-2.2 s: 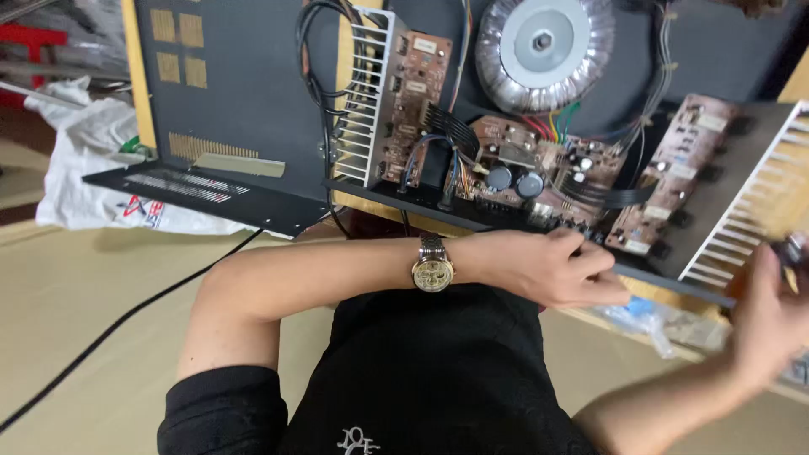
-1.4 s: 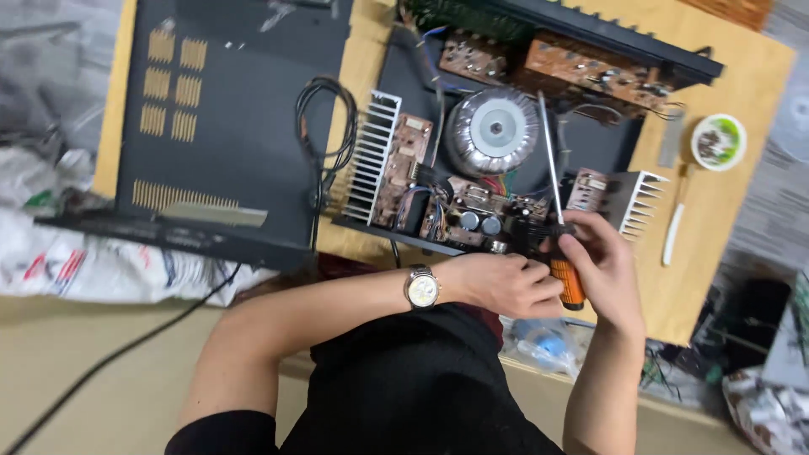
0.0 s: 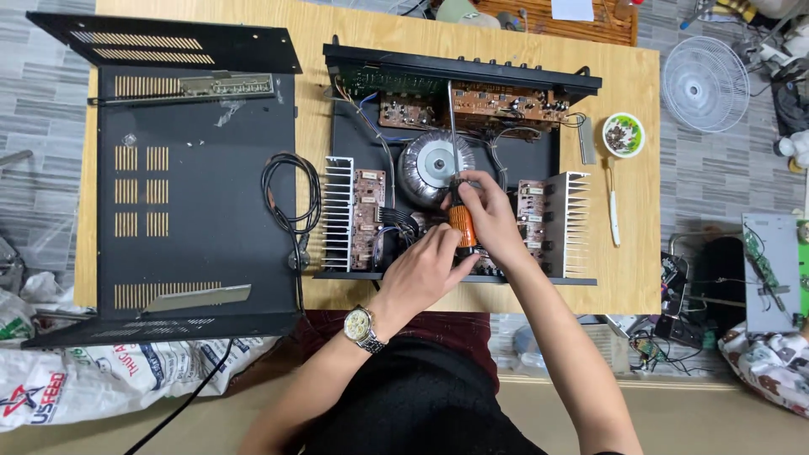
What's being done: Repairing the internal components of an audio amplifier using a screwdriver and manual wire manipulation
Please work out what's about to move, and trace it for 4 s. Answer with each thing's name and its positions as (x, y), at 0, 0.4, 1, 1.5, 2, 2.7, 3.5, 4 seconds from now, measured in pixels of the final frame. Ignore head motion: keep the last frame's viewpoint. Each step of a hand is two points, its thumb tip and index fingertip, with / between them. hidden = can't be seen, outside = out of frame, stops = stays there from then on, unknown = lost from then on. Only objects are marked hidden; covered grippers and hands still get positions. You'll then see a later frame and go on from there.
orange-handled screwdriver: (458, 192) (457, 192) (470, 198) (472, 201) (508, 203) (526, 235) (557, 244) (539, 241)
left hand: (478, 257)/(458, 241) (464, 221)/(451, 216) (404, 74)/(405, 92) (409, 73)/(404, 91) (406, 73)/(397, 86) (438, 106)/(441, 104) (429, 113)/(433, 112) (475, 195)/(489, 171)
right hand: (461, 185)/(452, 175) (464, 190)/(456, 180) (463, 195)/(458, 185) (473, 193)/(470, 186) (512, 201)/(509, 180) (538, 239)/(513, 224) (553, 260)/(537, 233) (542, 255)/(519, 224)

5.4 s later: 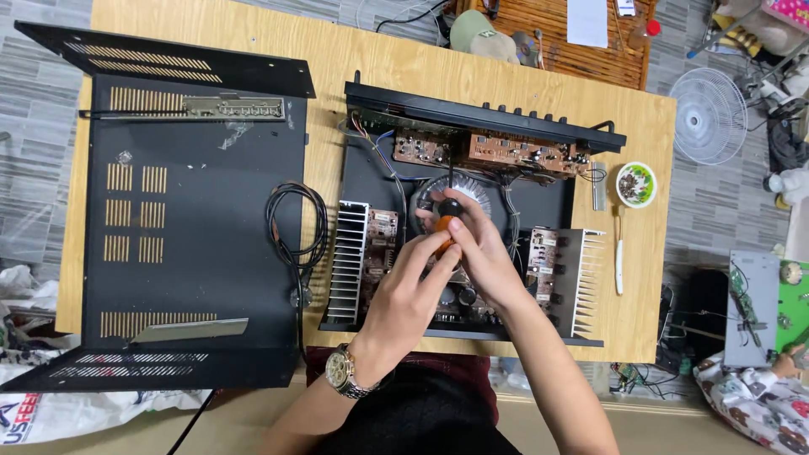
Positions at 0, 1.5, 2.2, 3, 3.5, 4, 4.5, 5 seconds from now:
orange-handled screwdriver: (449, 212) (461, 391) outside (432, 439) (447, 433) (458, 428) (467, 424) (517, 310)
left hand: (450, 266)/(461, 250) (379, 257)/(396, 241) (368, 263)/(385, 271) (347, 272)/(365, 282) (349, 311)/(364, 317) (401, 316)/(411, 321) (449, 300)/(462, 303) (433, 141)/(430, 148)
right hand: (452, 219)/(445, 189) (471, 447)/(447, 360) outside/(426, 434) outside/(416, 424) unknown

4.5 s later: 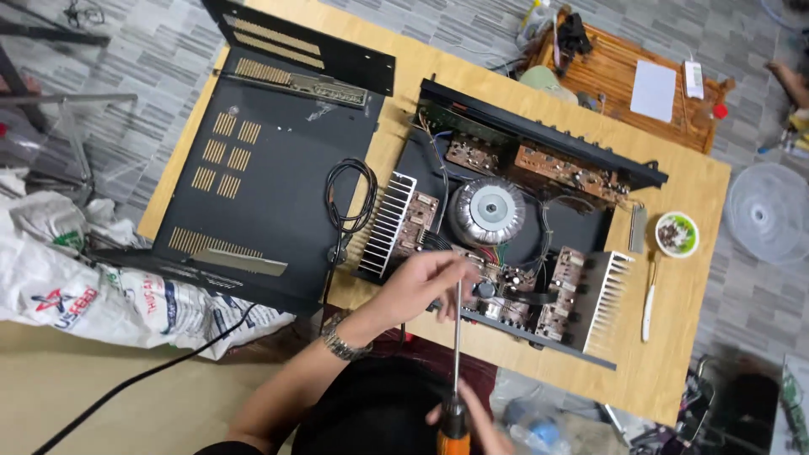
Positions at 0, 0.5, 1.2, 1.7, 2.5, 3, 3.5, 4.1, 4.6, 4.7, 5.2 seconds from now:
orange-handled screwdriver: (455, 402) (526, 292) (519, 265) (507, 264) (505, 240) (506, 231) (505, 229) (506, 228) (503, 230) stops
left hand: (464, 266)/(475, 274) (481, 145)/(476, 151) (478, 125)/(465, 135) (488, 119)/(473, 132) (487, 121)/(478, 141) (487, 117)/(477, 138) (488, 119)/(474, 128) (486, 118)/(471, 128) (488, 119)/(473, 127) (489, 121)/(470, 126) (491, 273)/(477, 229)
right hand: outside/(461, 377) (502, 336)/(503, 307) (479, 339)/(505, 260) (475, 325)/(493, 271) (472, 293)/(490, 248) (468, 288)/(489, 244) (466, 288)/(489, 243) (467, 290)/(490, 240) (462, 291)/(486, 243) (461, 291)/(488, 243) (479, 276)/(484, 238)

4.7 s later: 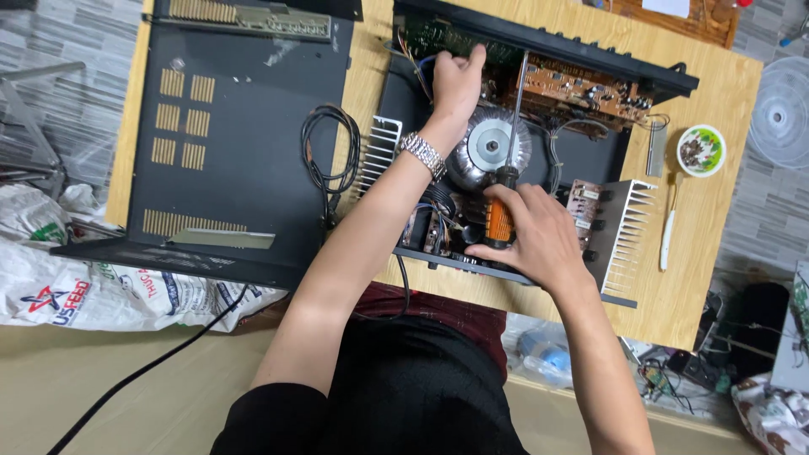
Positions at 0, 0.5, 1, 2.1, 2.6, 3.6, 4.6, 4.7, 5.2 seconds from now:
left hand: (480, 43)/(458, 53) (497, 227)/(477, 178) (518, 230)/(496, 191) (500, 214)/(508, 199) (490, 207)/(497, 186) (509, 210)/(501, 186) (510, 208)/(494, 180) (515, 206)/(501, 183) (519, 214)/(504, 184)
right hand: (465, 249)/(491, 192) (484, 230)/(485, 187) (473, 239)/(486, 180) (489, 236)/(502, 172) (469, 248)/(489, 179) (474, 244)/(501, 176) (475, 246)/(501, 174) (476, 247)/(499, 175) (479, 246)/(506, 177)

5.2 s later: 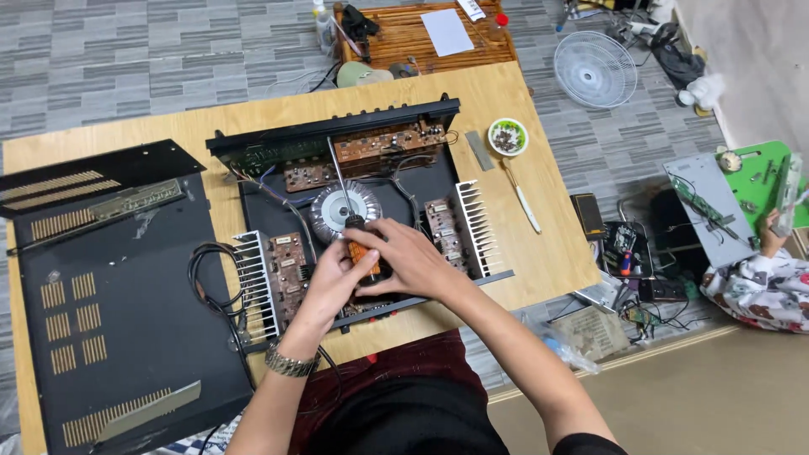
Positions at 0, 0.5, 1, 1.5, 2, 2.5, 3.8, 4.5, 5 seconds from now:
left hand: (376, 254)/(362, 236) (367, 249)/(361, 236) (365, 254)/(355, 237) (366, 252)/(354, 236) (367, 260)/(348, 238) (361, 259)/(347, 239) (364, 266)/(349, 242) (364, 267)/(351, 241) (373, 272)/(350, 243)

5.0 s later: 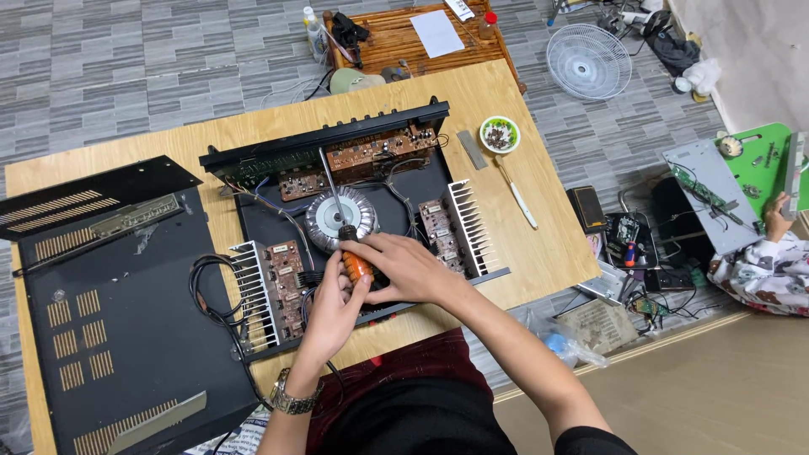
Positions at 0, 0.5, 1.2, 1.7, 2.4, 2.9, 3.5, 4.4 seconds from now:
orange-handled screwdriver: (346, 233) (377, 233) (393, 215) (403, 206) (386, 251) (385, 249) (381, 245) (382, 235)
left hand: (365, 278)/(342, 250) (290, 296)/(297, 295) (117, 280)/(117, 275) (114, 271)/(111, 269) (245, 181)/(251, 175) (262, 185)/(270, 182) (264, 166)/(277, 162) (283, 149)/(285, 167)
right hand: (358, 301)/(344, 246) (385, 309)/(377, 248) (376, 281)/(384, 231) (394, 269)/(401, 227) (404, 276)/(408, 261) (402, 273)/(404, 261) (398, 267)/(392, 259) (394, 255)/(385, 247)

